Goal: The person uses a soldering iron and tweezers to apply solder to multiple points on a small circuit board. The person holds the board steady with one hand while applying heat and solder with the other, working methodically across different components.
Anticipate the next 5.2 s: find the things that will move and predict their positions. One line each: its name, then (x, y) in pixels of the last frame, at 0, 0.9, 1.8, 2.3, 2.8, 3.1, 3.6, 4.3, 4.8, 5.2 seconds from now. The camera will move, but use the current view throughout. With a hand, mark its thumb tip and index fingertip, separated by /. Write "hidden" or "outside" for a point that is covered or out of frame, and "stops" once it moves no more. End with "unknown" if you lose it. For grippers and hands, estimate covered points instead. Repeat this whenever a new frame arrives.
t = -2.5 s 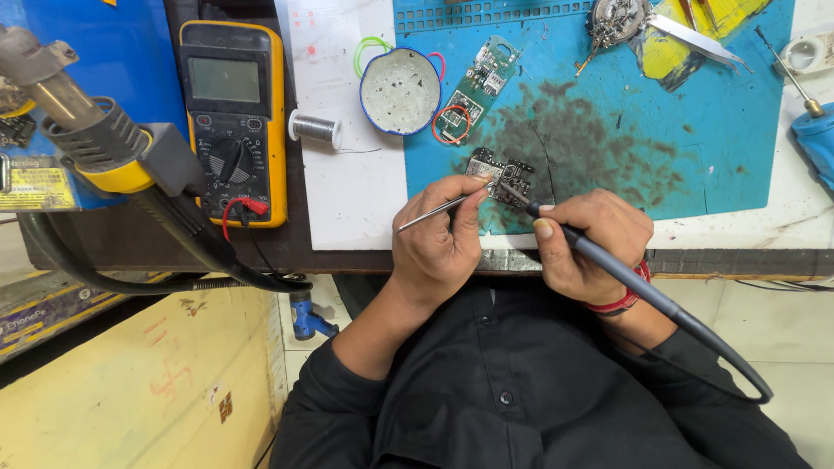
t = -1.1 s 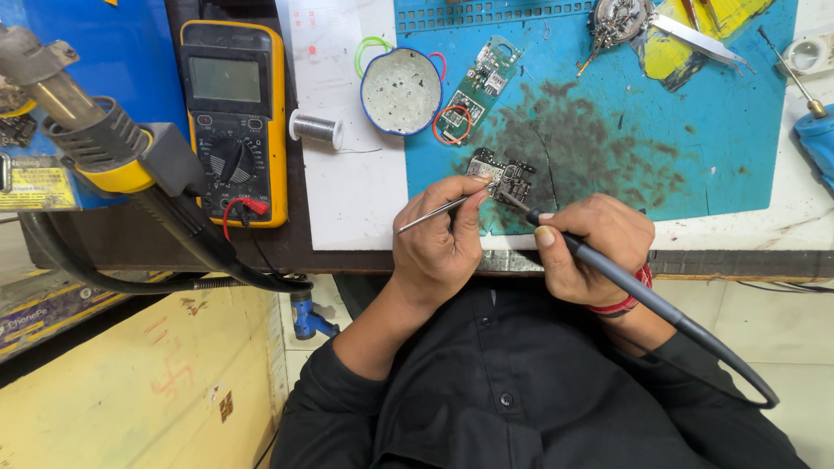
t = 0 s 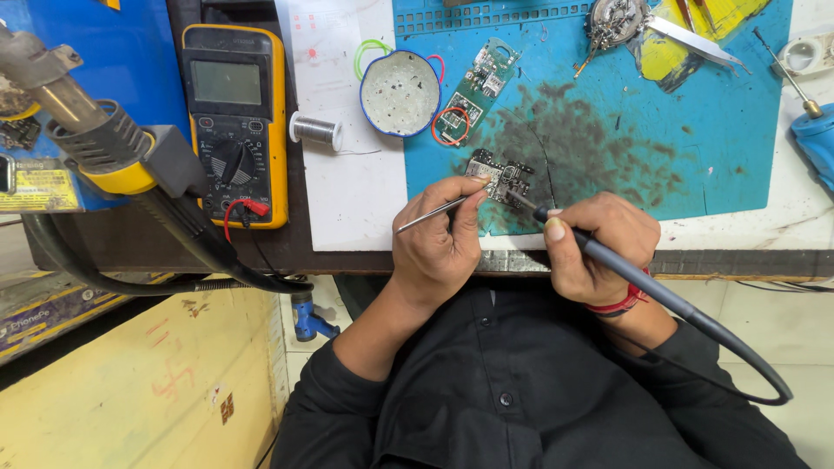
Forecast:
grey soldering iron: (607, 258) (530, 222) (548, 223) (600, 245) (584, 237) (580, 224) (575, 228) (581, 245) stops
slim metal tweezers: (440, 208) (402, 195) (420, 193) (432, 196) (438, 186) (435, 175) (434, 177) (432, 194) (425, 180) (428, 182)
left hand: (482, 191)/(476, 181) (448, 181)/(439, 164) (459, 184)/(450, 173) (470, 184)/(468, 175) (473, 177)/(473, 172) (474, 169)/(471, 165) (470, 168)/(468, 164) (469, 182)/(465, 176) (465, 174)/(465, 171) (467, 174)/(465, 172)
right hand: (552, 211)/(562, 219) (508, 211)/(510, 165) (512, 202)/(542, 162) (548, 205)/(555, 209) (535, 196)/(541, 204) (533, 187)/(539, 192) (532, 191)/(538, 196) (534, 204)/(539, 210) stops

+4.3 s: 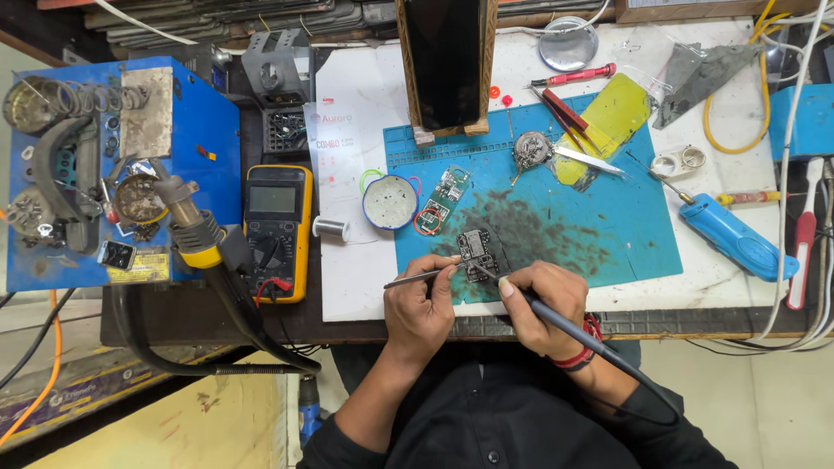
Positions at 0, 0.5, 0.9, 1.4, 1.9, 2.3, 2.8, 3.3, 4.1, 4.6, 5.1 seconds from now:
right hand: (505, 280)/(509, 285) (504, 280)/(508, 285) (505, 279)/(509, 285) (505, 279)/(509, 283) (503, 279)/(509, 283) (504, 276)/(509, 280) (510, 283)/(513, 288) (511, 286)/(518, 291) (510, 283)/(518, 288) (509, 279)/(515, 285) (510, 280)/(509, 255)

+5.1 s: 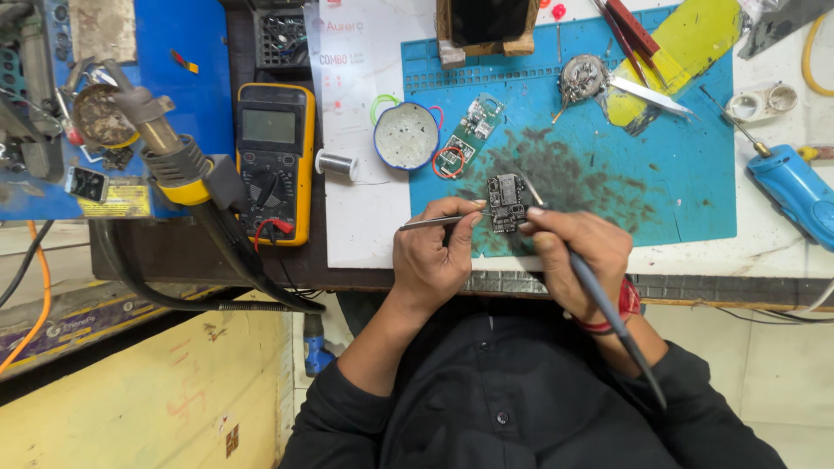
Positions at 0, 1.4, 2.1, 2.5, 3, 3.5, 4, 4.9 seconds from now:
grey soldering iron: (582, 272) (568, 282) (567, 283) (568, 283) (569, 273) (567, 258) (569, 260) (567, 273)
slim metal tweezers: (442, 220) (437, 224) (438, 223) (437, 224) (437, 215) (447, 204) (444, 205) (438, 215)
right hand: (535, 234)/(537, 206) (522, 246)/(533, 243) (521, 248)/(531, 244) (522, 247)/(533, 244) (525, 237)/(532, 230) (529, 225)/(535, 221) (528, 226)/(533, 221) (523, 236)/(530, 233)

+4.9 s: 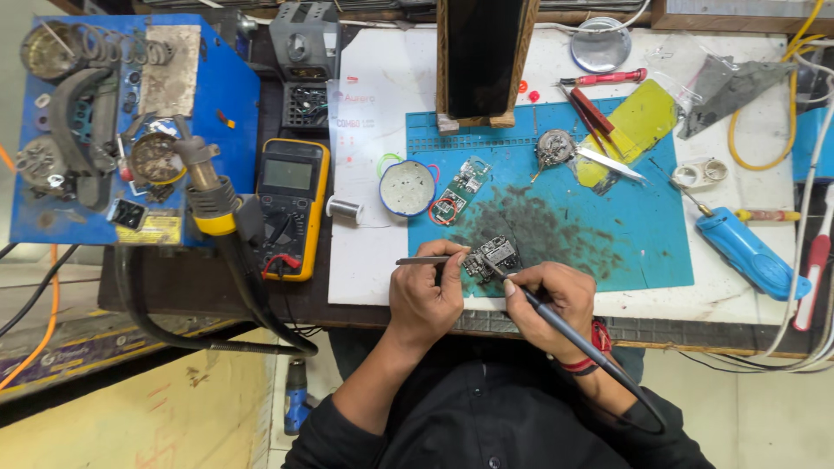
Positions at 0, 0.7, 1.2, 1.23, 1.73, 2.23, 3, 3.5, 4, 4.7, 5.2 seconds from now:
grey soldering iron: (550, 317) (549, 320) (555, 320) (554, 317) (556, 316) (555, 315) (581, 308) hidden hidden (539, 278) (580, 289)
slim metal tweezers: (431, 259) (430, 262) (430, 263) (430, 264) (431, 263) (431, 263) (432, 263) (387, 257) (377, 271) (414, 279) (431, 272)
left hand: (460, 253)/(458, 252) (459, 255)/(456, 252) (459, 256)/(458, 253) (459, 256)/(458, 253) (460, 255)/(458, 251) (460, 255)/(457, 252) (460, 254)/(460, 252) (405, 249)/(406, 238) (399, 261)/(396, 252) (448, 263)/(443, 243) (466, 260)/(462, 250)
right hand: (509, 281)/(515, 278) (509, 284)/(514, 282) (513, 279)/(522, 276) (513, 277)/(524, 273) (512, 281)/(519, 281) (508, 281)/(515, 281) (541, 269)/(537, 259) unknown

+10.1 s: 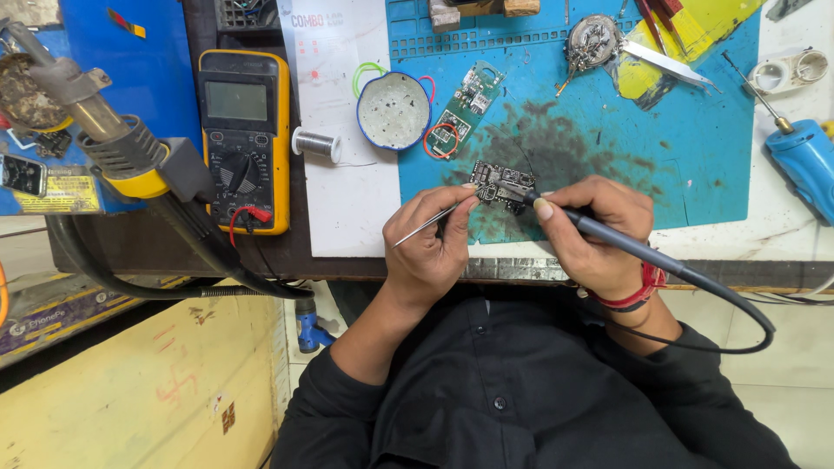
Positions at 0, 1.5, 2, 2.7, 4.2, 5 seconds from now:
grey soldering iron: (597, 228) (596, 226) (595, 225) (594, 225) (559, 226) (586, 237)
right hand: (540, 200)/(551, 198) (541, 195)/(550, 192) (540, 195)/(551, 192) (539, 195)/(548, 190) (524, 194)/(536, 169) (527, 203)/(534, 192)

